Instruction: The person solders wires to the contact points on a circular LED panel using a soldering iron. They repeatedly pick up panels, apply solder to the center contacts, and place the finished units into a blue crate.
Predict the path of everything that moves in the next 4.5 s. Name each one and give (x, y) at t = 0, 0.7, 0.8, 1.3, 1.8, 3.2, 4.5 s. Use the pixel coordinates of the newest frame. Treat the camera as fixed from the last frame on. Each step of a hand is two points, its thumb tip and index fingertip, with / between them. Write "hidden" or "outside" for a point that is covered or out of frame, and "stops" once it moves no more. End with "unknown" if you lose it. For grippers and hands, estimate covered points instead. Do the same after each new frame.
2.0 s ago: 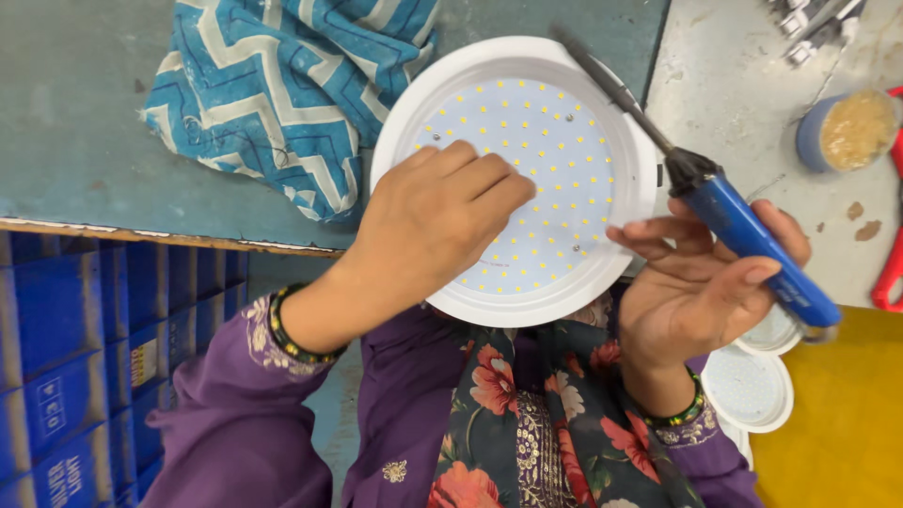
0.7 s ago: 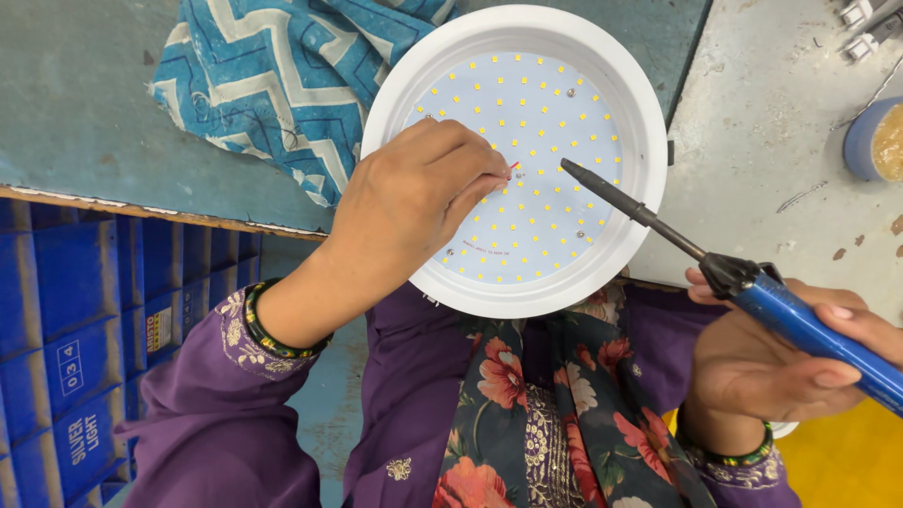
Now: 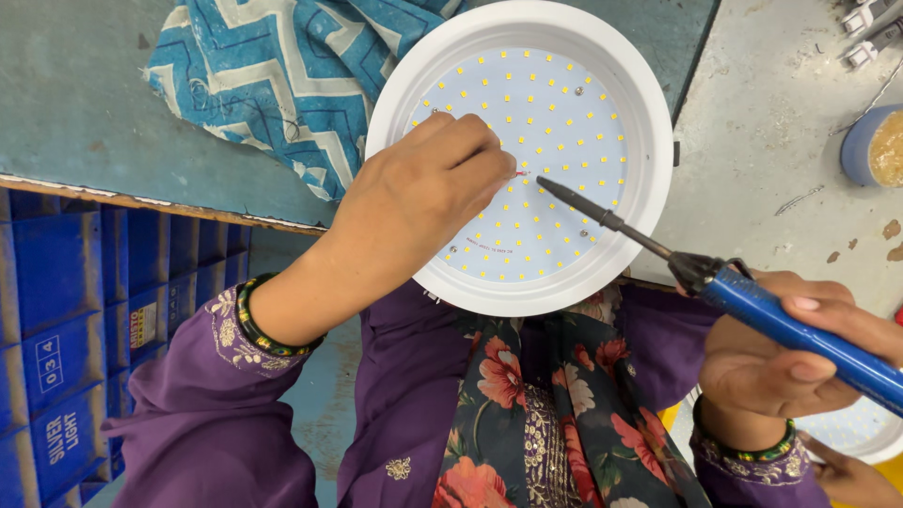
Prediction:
blue soldering iron: (727, 288) (720, 266) (719, 267) (721, 267) (717, 264) (717, 267) (707, 271)
right hand: (815, 364)/(818, 313) (829, 333)/(830, 268) (831, 332)/(832, 269) (826, 351)/(831, 272) (825, 351)/(824, 268) (826, 347)/(836, 272) (809, 366)/(827, 290)

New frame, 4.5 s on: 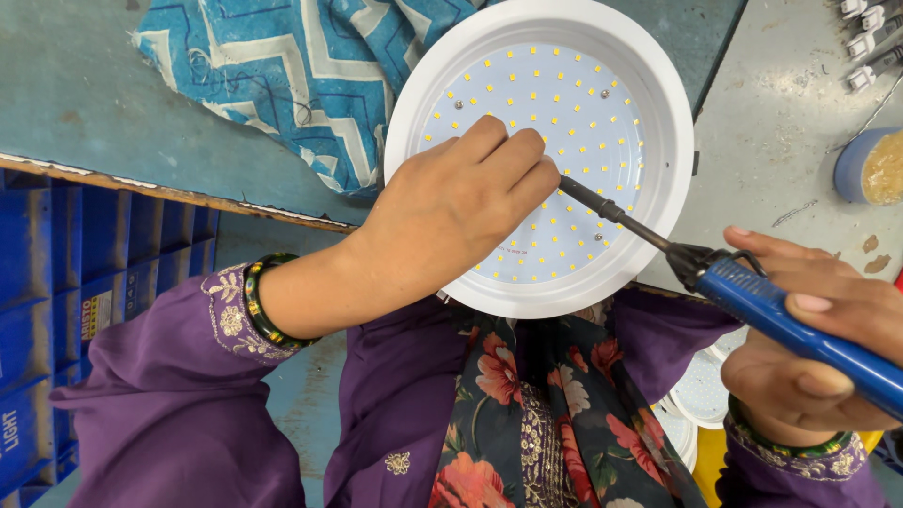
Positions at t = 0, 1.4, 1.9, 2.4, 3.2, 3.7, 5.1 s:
blue soldering iron: (722, 279) outside outside (901, 242) outside outside outside
round white LED panel: (539, 158) outside outside outside hidden hidden hidden
round white LED panel: hidden hidden outside outside (643, 40) (634, 200) (639, 181)
blue and white zigzag cloth: (285, 68) (285, 68) (285, 68) (285, 68) (285, 68) (285, 68) (611, 123)
left hand: (513, 195)/(532, 176) (186, 178)/(207, 173) unknown
right hand: (823, 375)/(835, 302) outside outside/(897, 170) outside/(885, 260) outside/(861, 367) outside/(900, 318) outside/(893, 322)

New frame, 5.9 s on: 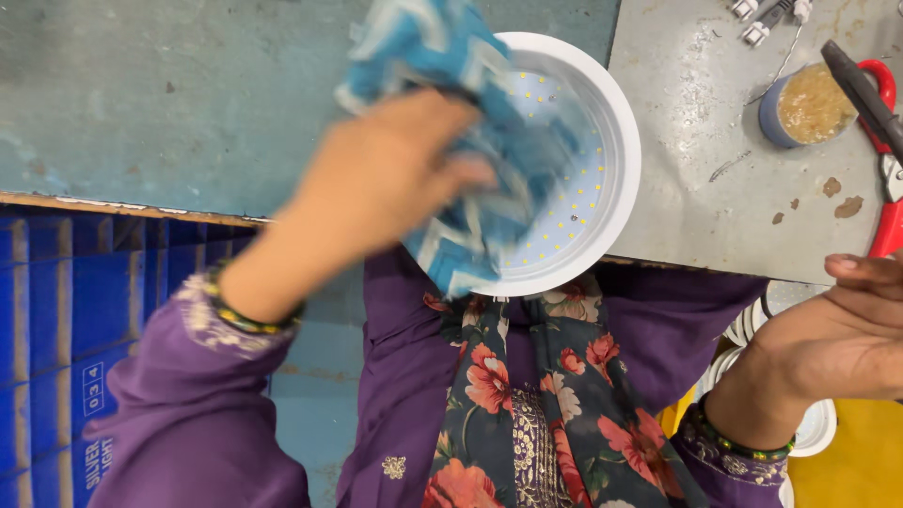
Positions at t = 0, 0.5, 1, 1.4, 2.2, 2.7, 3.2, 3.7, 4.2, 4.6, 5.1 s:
blue soldering iron: (872, 106) (861, 115) (892, 138) (841, 198) (826, 197) (815, 195) (789, 214) (795, 224) (720, 256) (690, 246) (680, 243)
blue and white zigzag cloth: (473, 141) (479, 130) (181, 125) stops
left hand: (473, 148)/(451, 111) (447, 134)/(439, 111) (350, 133)/(327, 105) (503, 160)/(484, 137) (509, 162)/(503, 153) (501, 160)/(507, 153) (506, 164)/(501, 154) (489, 172)/(493, 163) (487, 175)/(490, 163) (490, 177)/(490, 168) (488, 184)/(489, 171)
right hand: outside/(845, 300) outside/(862, 287) outside/(882, 239) (900, 313)/(896, 220) (891, 303)/(880, 217) (878, 295)/(830, 225) (868, 306)/(833, 226) (871, 312)/(817, 251) (830, 335)/(802, 263) (775, 310)/(772, 240) (764, 303)/(768, 238)

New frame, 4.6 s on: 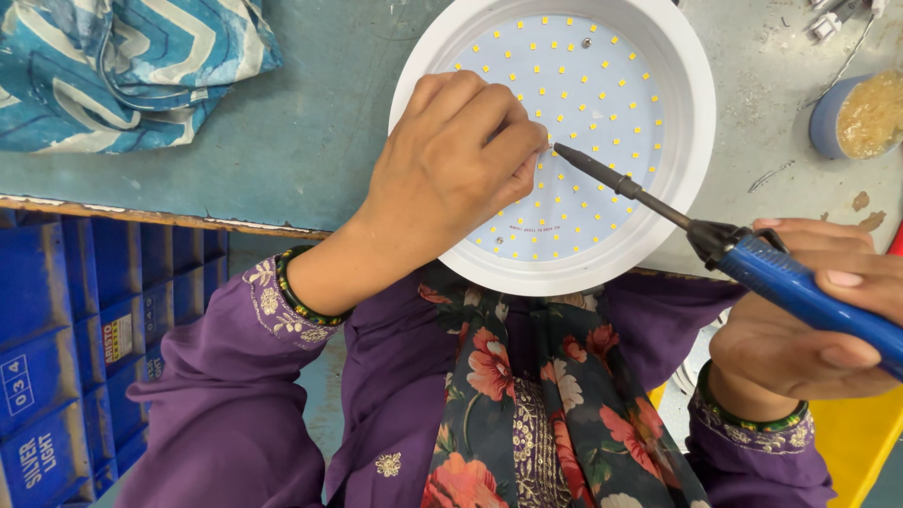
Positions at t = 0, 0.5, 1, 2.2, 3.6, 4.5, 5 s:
blue soldering iron: (745, 260) (737, 257) (729, 254) (890, 316) (869, 287) (882, 286) (874, 292)
round white LED panel: (552, 135) (552, 135) (552, 135) (511, 72) (556, 110) stops
left hand: (521, 154)/(527, 144) (517, 161)/(525, 148) (517, 156)/(523, 150) outside (523, 50)/(528, 37) (557, 113)/(556, 91) (529, 133)/(542, 115)
right hand: (846, 350)/(838, 264) (838, 342)/(839, 264) (830, 352)/(832, 268) outside/(899, 321) outside/(876, 298) outside/(887, 308) outside/(892, 319)

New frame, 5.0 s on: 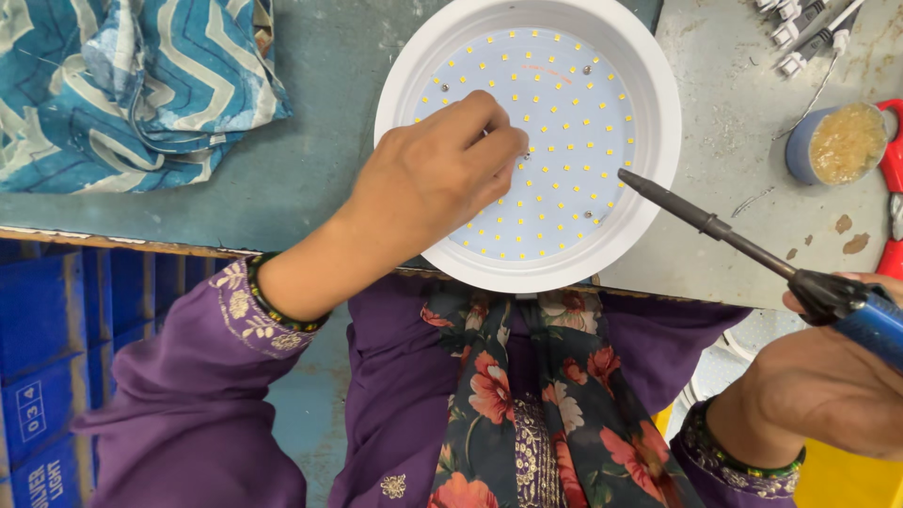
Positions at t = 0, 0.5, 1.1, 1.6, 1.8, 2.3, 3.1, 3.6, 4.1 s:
blue soldering iron: (835, 301) (742, 290) (699, 271) (693, 266) (691, 266) (731, 284) (854, 238) (888, 253) outside
round white LED panel: (528, 141) (528, 141) (528, 141) (528, 141) (528, 141) (528, 141) (533, 123) outside hidden
left hand: (505, 162)/(514, 147) (501, 180)/(510, 156) (485, 171)/(498, 157) (488, 171)/(493, 164) (488, 172)/(493, 164) (489, 178)/(495, 167) (440, 227)/(458, 216) outside outside
right hand: outside/(855, 326) (851, 375)/(824, 305) (799, 354)/(795, 284) (792, 351)/(792, 279) (789, 351)/(788, 276) (846, 406)/(839, 314) outside/(900, 312) outside/(889, 291) outside

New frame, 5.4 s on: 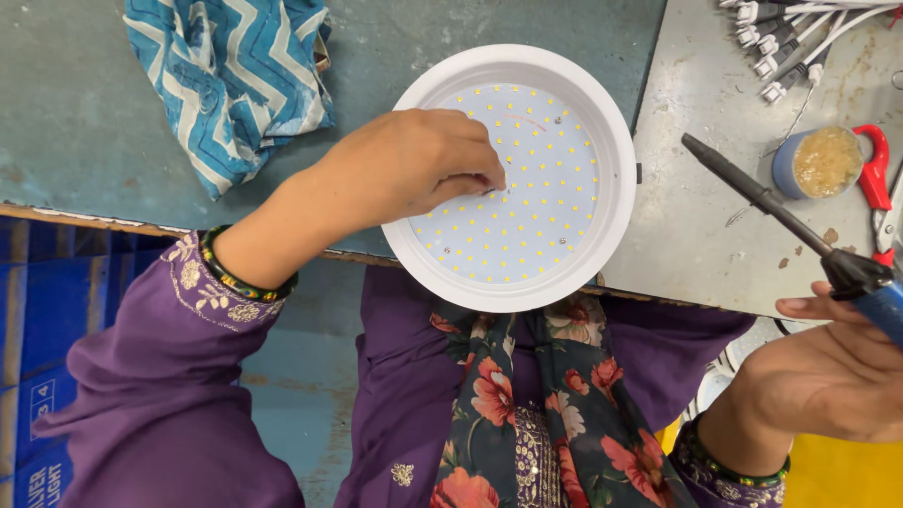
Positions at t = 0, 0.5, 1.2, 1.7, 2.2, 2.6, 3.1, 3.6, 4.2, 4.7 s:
blue soldering iron: (854, 277) (848, 274) (729, 320) (678, 319) (656, 313) (653, 311) (648, 306) (663, 308) (648, 306) (642, 303)
left hand: (484, 188)/(494, 179) (498, 191)/(494, 173) (478, 216)/(483, 201) (467, 230)/(481, 210) stops
right hand: outside/(838, 296) outside/(829, 296) (827, 406)/(806, 338) (760, 399)/(763, 343) (733, 390)/(741, 335) (725, 383)/(732, 329) (721, 378)/(735, 329) (742, 385)/(750, 329) (720, 378)/(740, 327) (714, 371)/(729, 324)

